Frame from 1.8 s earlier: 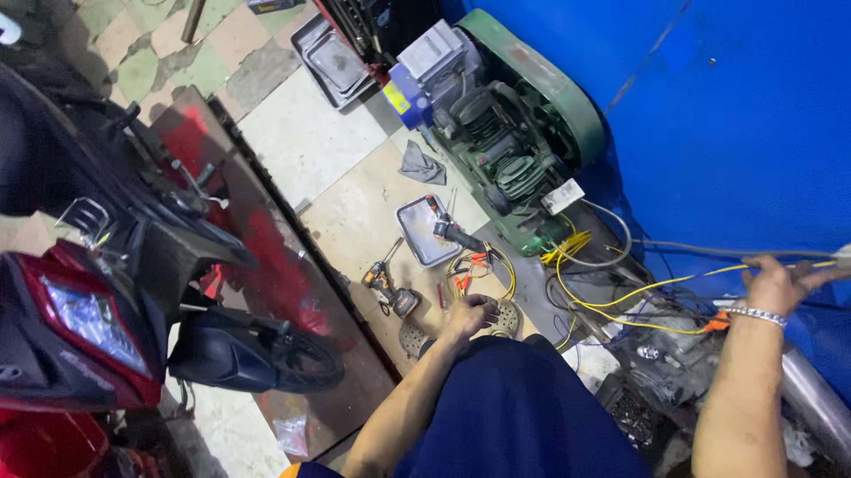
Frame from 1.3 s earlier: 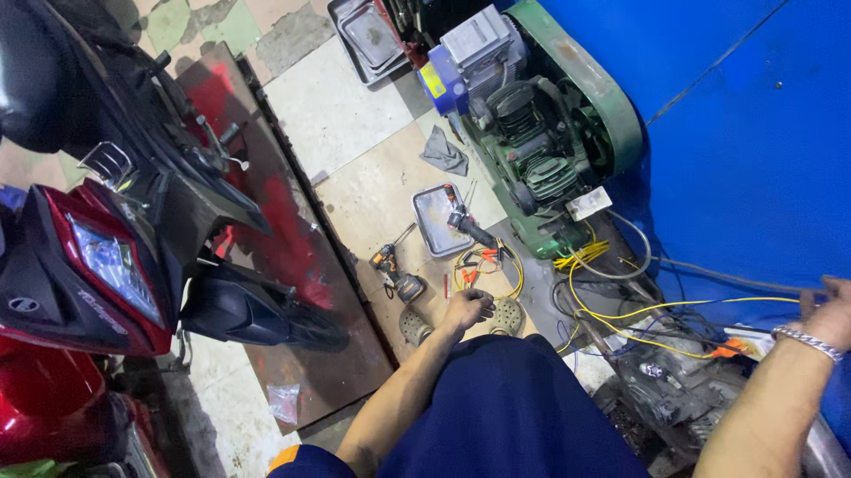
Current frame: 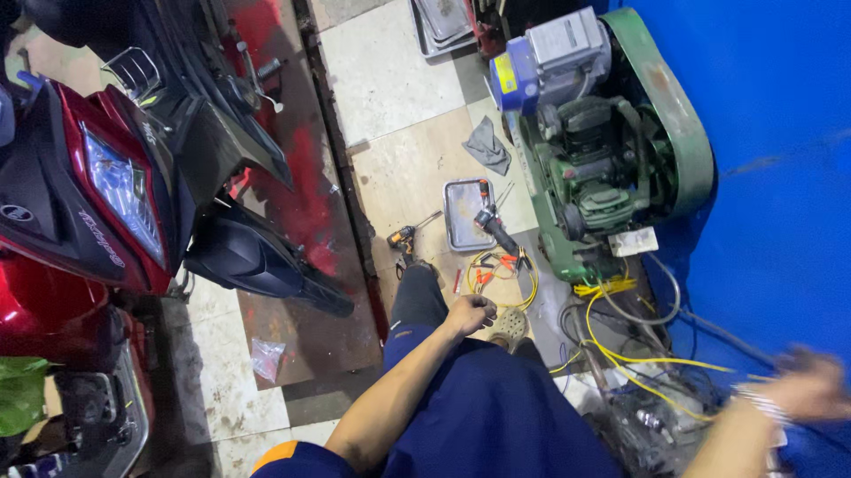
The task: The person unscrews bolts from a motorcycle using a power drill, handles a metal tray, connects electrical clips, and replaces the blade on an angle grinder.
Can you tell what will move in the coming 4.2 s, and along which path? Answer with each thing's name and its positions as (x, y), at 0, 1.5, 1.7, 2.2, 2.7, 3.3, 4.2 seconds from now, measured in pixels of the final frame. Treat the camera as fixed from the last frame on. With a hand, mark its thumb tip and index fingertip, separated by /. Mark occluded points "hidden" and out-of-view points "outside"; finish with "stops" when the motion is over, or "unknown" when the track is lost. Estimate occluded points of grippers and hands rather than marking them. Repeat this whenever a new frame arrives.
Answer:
left hand: (493, 308)/(495, 310) (340, 84)/(329, 77) (336, 88)/(322, 81) (330, 92)/(327, 88) (332, 92)/(328, 87) (330, 103)/(326, 101) (362, 10)/(362, 12)
right hand: (831, 349)/(850, 344) (333, 89)/(335, 86) (329, 92)/(334, 96) (325, 74)/(328, 78) (336, 62)/(341, 67) (331, 59)/(335, 63) outside

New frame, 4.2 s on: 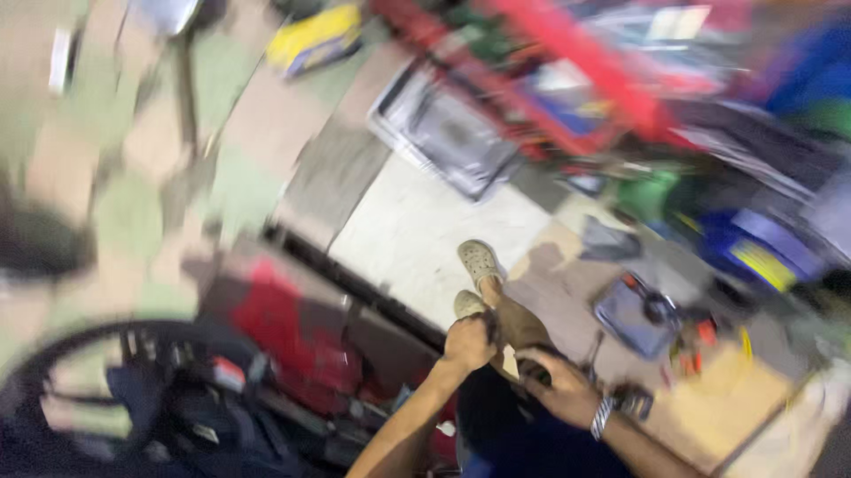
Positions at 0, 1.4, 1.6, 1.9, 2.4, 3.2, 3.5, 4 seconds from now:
left hand: (497, 338)/(486, 331) outside outside outside outside outside (529, 429)/(529, 427) (464, 319)/(467, 315)
right hand: (523, 381)/(518, 357) outside outside outside outside outside (504, 393)/(496, 378) (401, 318)/(386, 311)

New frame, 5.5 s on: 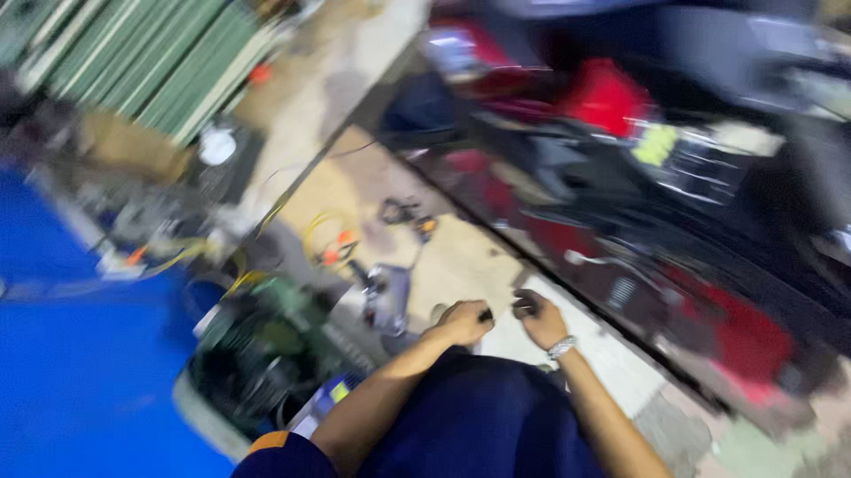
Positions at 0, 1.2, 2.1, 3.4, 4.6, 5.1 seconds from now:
yellow jumper cable with orange and black clips: (330, 240) (330, 240) (330, 240) (330, 240) (368, 229) (418, 302)
left hand: (488, 328)/(485, 319) (43, 306)/(48, 315) outside (334, 243)/(324, 240) (302, 217)/(314, 205) (384, 225)/(388, 221)
right hand: (519, 310)/(516, 293) (237, 226)/(239, 221) (165, 243)/(171, 239) (335, 261)/(340, 261) (365, 211)/(355, 220) (421, 294)/(428, 286)

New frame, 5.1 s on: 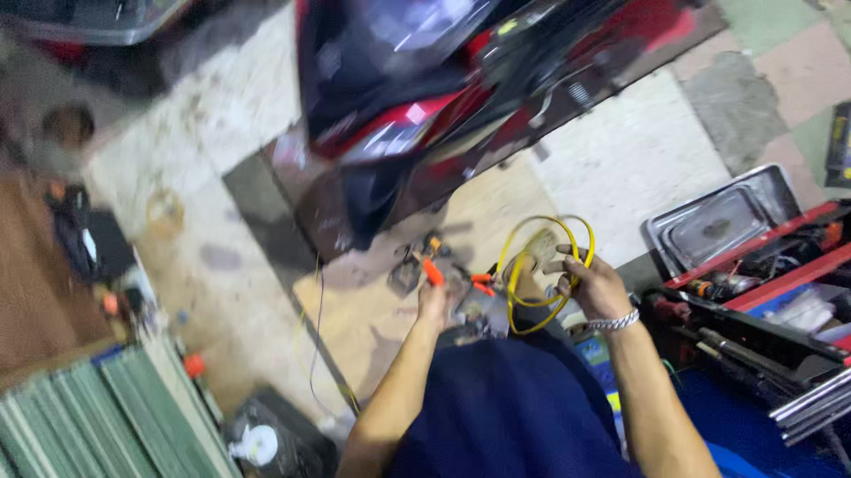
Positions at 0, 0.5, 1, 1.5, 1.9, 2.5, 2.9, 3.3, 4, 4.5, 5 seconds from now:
yellow jumper cable with orange and black clips: (539, 272) (683, 209) outside (814, 89) outside outside outside outside outside outside outside
left hand: (452, 279)/(449, 272) (614, 206)/(610, 177) outside outside outside outside outside outside outside outside outside
right hand: (569, 258)/(558, 249) outside/(844, 126) outside outside outside outside outside outside outside outside outside

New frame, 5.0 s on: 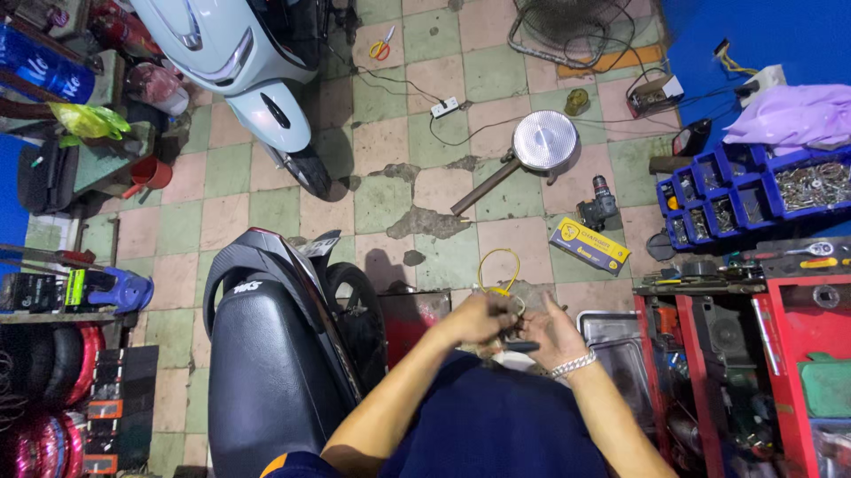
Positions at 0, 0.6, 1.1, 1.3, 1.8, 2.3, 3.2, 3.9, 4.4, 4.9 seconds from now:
yellow jumper cable with orange and black clips: (501, 295) (498, 300) (503, 290) (504, 288) (508, 290) (515, 298) (455, 247) (494, 273) (509, 290) (496, 278)
left hand: (509, 321)/(513, 321) (486, 301)/(491, 292) (501, 315)/(505, 313) (492, 328)/(503, 316) (500, 314)/(497, 304) (495, 297)/(495, 290) (357, 207)/(374, 223) (517, 290)/(521, 290) (486, 274)/(474, 293) (491, 272)/(485, 292)
right hand: (542, 295)/(509, 313) (505, 324)/(497, 320) (519, 317)/(527, 316) (515, 314)/(519, 299) (515, 312)/(506, 289) (510, 298)/(515, 295) (540, 325)/(545, 309) (527, 309)/(538, 318) (570, 301)/(569, 296) (513, 281)/(510, 293)

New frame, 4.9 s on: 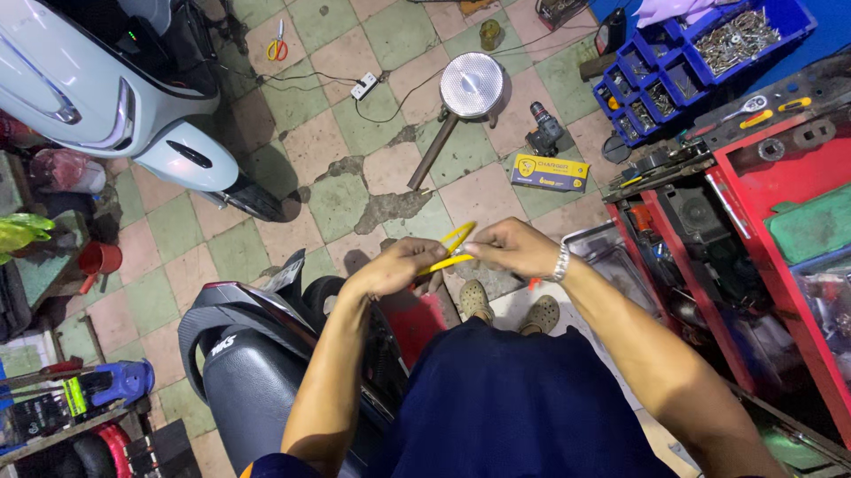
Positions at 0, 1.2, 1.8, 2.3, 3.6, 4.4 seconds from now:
yellow jumper cable with orange and black clips: (449, 255) (449, 226) (504, 252) (664, 232) hidden hidden
left hand: (442, 252)/(445, 273) (460, 190)/(458, 200) (500, 247)/(506, 252) (691, 158)/(688, 173) unknown
right hand: (467, 252)/(470, 264) (500, 283)/(503, 282) (513, 259)/(506, 233) (786, 218)/(748, 225) unknown

